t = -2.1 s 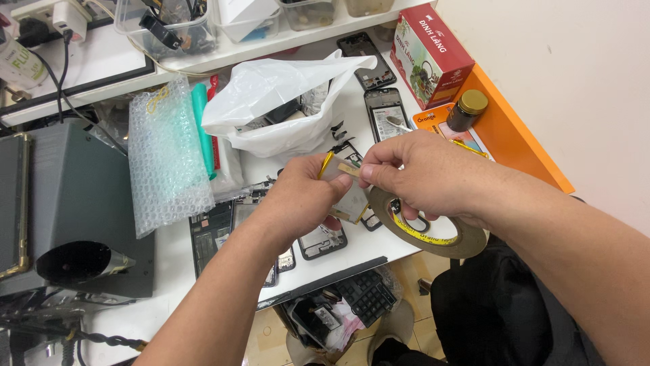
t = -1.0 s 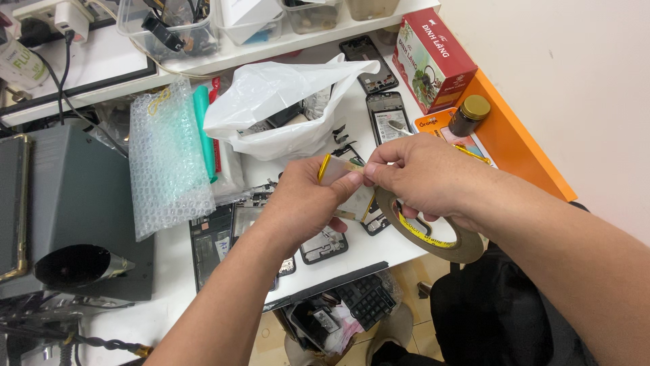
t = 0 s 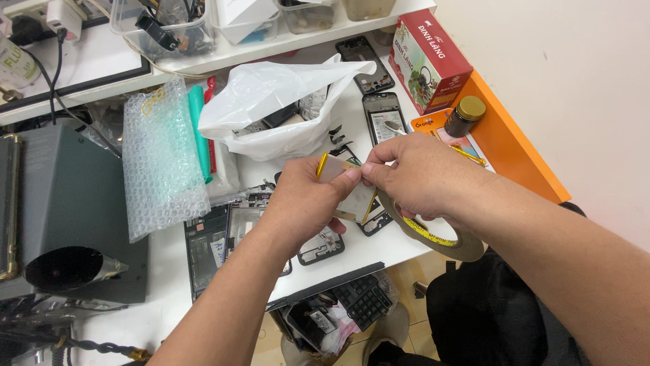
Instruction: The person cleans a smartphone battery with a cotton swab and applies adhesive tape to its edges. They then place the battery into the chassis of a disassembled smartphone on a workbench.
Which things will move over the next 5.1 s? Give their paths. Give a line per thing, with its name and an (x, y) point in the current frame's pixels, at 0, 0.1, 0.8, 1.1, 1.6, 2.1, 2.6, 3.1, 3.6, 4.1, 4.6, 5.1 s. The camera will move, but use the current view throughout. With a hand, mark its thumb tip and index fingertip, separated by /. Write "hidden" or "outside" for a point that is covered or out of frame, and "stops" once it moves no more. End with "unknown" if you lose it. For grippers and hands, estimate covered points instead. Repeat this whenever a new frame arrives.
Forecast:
white battery with yellow edges: (347, 189) (347, 190) (349, 192) (349, 199) (351, 195) (344, 188) (346, 194) (341, 213) (341, 199) (357, 212) (374, 229) (396, 220)
roll of brown adhesive tape: (430, 219) (432, 221) (440, 222) (439, 227) (434, 230) (431, 194) (434, 197) (417, 191) (403, 186) (392, 181) (372, 176) (367, 158)
scissors with tan and black handles: (408, 214) (408, 214) (408, 214) (408, 214) (408, 214) (408, 214) (408, 214) (408, 214) (408, 214) (408, 214) (408, 214) (398, 202)
left hand: (359, 170)/(357, 181) (359, 171)/(356, 182) (360, 169)/(358, 186) (358, 177)/(356, 193) (359, 172)/(357, 188) (349, 164)/(351, 178) (361, 174)/(354, 178) (358, 193)/(343, 189) (350, 169)/(349, 178) (360, 186)/(341, 196) (367, 202)/(369, 165) (374, 211)/(376, 182)
right hand: (360, 170)/(365, 186) (360, 170)/(364, 183) (356, 174)/(371, 183) (352, 181)/(379, 202) (361, 176)/(380, 190) (369, 170)/(382, 175) (367, 174)/(389, 180) (370, 204)/(379, 193) (388, 186)/(385, 177) (405, 180)/(399, 175) (395, 179)/(389, 180) (378, 174)/(367, 173)

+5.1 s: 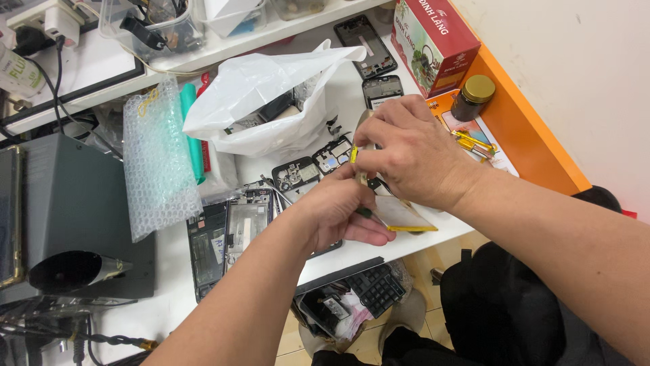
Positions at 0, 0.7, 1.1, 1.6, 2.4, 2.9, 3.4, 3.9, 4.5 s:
white battery with yellow edges: (398, 211) (382, 201) (370, 196) (365, 193) (367, 182) (362, 190) (360, 194) (360, 193) (348, 197)
roll of brown adhesive tape: (363, 147) (334, 143) (349, 157) (344, 157) (344, 154) (342, 154) (343, 158) (342, 157) (324, 165)
scissors with tan and black handles: (397, 193) (394, 181) (400, 176) (407, 172) (424, 157) (409, 181) (399, 177) (400, 174) (419, 172)
left hand: (372, 204)/(376, 171) (358, 201)/(352, 160) (353, 210)/(349, 165) (347, 206)/(341, 162) (345, 193)/(344, 157) (338, 198)/(342, 159) (335, 205)/(343, 162) (335, 205)/(345, 161) (324, 210)/(330, 170)
right hand: (373, 165)/(361, 165) (411, 223)/(434, 209) (402, 219)/(426, 208) (430, 204)/(444, 200) (438, 180)/(425, 184) (421, 210)/(445, 196) (416, 207)/(436, 178) (420, 204)/(438, 177) (430, 197)/(462, 197)

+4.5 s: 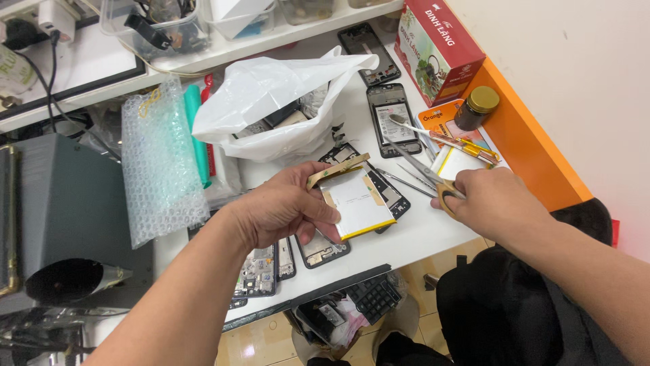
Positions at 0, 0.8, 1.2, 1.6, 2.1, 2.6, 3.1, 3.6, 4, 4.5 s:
white battery with yellow edges: (356, 202) (368, 211) (380, 231) (365, 215) (344, 166) (346, 161) (355, 162) (374, 184) (380, 184) (376, 176)
roll of brown adhesive tape: (338, 170) (340, 173) (365, 188) (396, 119) (401, 130) (395, 133) stops
scissors with tan and black handles: (435, 180) (426, 217) stops
left hand: (333, 215)/(337, 174) (346, 228)/(346, 179) (355, 250)/(363, 194) (343, 236)/(323, 163) (335, 190)/(322, 158) (326, 165)/(333, 156) (352, 180)/(337, 155) (361, 201)/(356, 171) (367, 201)/(361, 166) (355, 167)/(353, 167)
right hand: (435, 205)/(466, 205) (413, 166)/(398, 145) (375, 189)/(371, 180) (415, 125)/(428, 127) (406, 165)/(406, 153) (347, 167)/(353, 150) (358, 173)/(354, 154) (371, 139)/(366, 158) (384, 147)/(373, 160) (396, 165)/(376, 150)

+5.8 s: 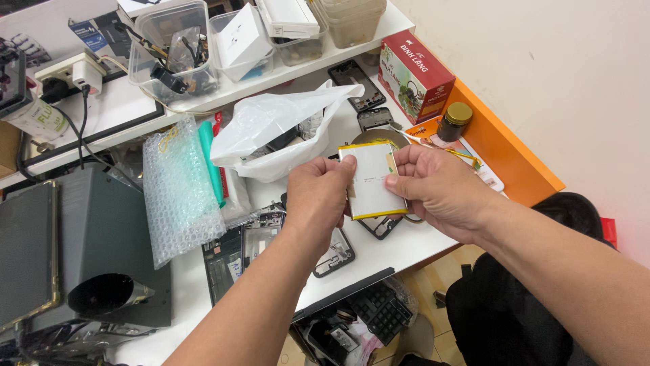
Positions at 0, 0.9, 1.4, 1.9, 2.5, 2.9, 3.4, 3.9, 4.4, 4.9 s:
white battery with yellow edges: (373, 180) (360, 230) (341, 231) (339, 216) (357, 194) (371, 197) (371, 200) (363, 199) (366, 205) (336, 229)
roll of brown adhesive tape: (382, 142) (382, 142) (387, 140) (378, 129) stops
toothbrush with white head and amber handle: (434, 145) (434, 145) (434, 145) (426, 143) (417, 141) (412, 184) (406, 167) (415, 171) (414, 179) (431, 147)
left hand: (355, 160)/(352, 176) (353, 227)/(349, 221) (334, 229)/(327, 224) (322, 199)/(329, 204) (361, 206)/(349, 183) (370, 215)/(367, 185) (371, 217)/(365, 185) (362, 214)/(359, 185) (365, 227)/(368, 192) (334, 232)/(335, 221)
right hand: (391, 174)/(386, 167) (390, 189)/(392, 192) (393, 170)/(392, 156) (424, 135)/(429, 118) (436, 152)/(436, 161) (426, 195)/(426, 203) (421, 185)/(422, 191) (433, 187)/(427, 192) (427, 194)/(420, 199) (440, 151)/(440, 147)

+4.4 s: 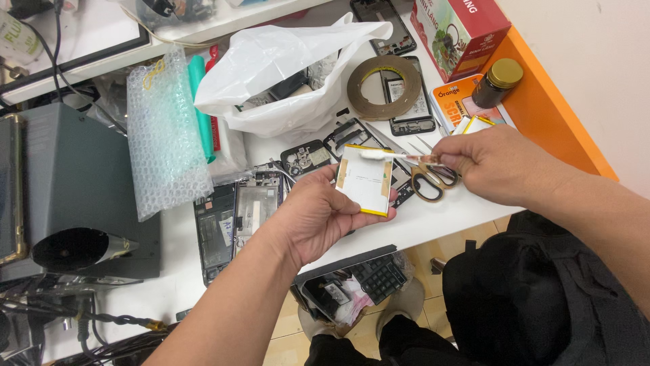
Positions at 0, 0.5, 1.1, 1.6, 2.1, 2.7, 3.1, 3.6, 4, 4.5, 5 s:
white battery with yellow edges: (364, 180) (327, 203) (310, 219) (302, 211) (304, 224) outside outside outside outside outside outside
toothbrush with white head and amber handle: (422, 159) (448, 118) (432, 144) (419, 164) stops
small dark scrap of film: hidden hidden (359, 120) (382, 124) (362, 171) (200, 329) outside outside outside hidden hidden
left hand: (359, 206)/(368, 164) (325, 207)/(327, 193) (303, 222)/(290, 209) (297, 213)/(292, 199) (296, 234)/(303, 206) outside outside outside outside outside outside
right hand: (434, 172)/(425, 176) (457, 122)/(458, 116) (350, 140)/(372, 116) (378, 100)/(378, 94) (363, 162)/(359, 157) (142, 336)/(152, 351) outside outside outside outside outside

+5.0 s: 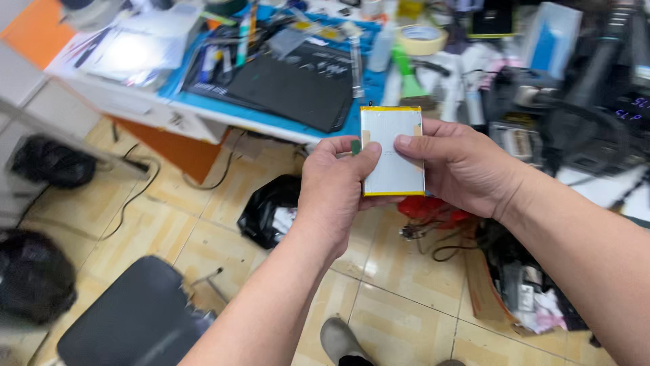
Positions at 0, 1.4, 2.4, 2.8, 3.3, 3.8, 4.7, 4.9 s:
white battery with yellow edges: (392, 150) outside outside outside outside outside (598, 284) (553, 239)
toothbrush with white head and amber handle: outside outside outside outside outside outside (572, 241) (521, 182)
black and silver phone chassis: outside outside outside outside outside outside (459, 305) (425, 290)
left hand: (371, 145)/(368, 144) outside outside outside outside outside (431, 322)/(438, 312) (387, 306)/(415, 303)
right hand: (404, 138)/(385, 135) outside outside outside outside outside (549, 227)/(551, 261) (509, 180)/(501, 214)

